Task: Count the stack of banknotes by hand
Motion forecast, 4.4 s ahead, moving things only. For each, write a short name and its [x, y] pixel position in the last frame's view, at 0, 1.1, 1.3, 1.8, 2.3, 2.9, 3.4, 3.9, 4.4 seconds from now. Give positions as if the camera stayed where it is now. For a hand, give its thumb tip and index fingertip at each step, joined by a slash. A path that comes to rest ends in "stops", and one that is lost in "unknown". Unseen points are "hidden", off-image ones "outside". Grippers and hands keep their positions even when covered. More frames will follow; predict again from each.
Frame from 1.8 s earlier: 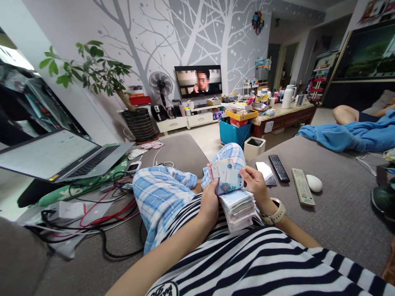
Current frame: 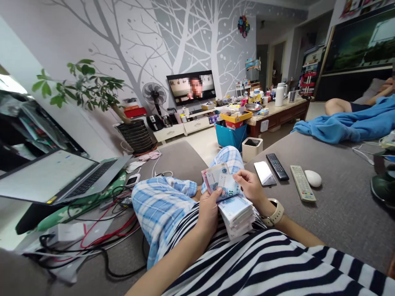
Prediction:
left hand: [223, 189]/[222, 188] [215, 187]/[219, 186] [216, 186]/[219, 185] [221, 188]/[222, 182] [218, 187]/[223, 184] stops

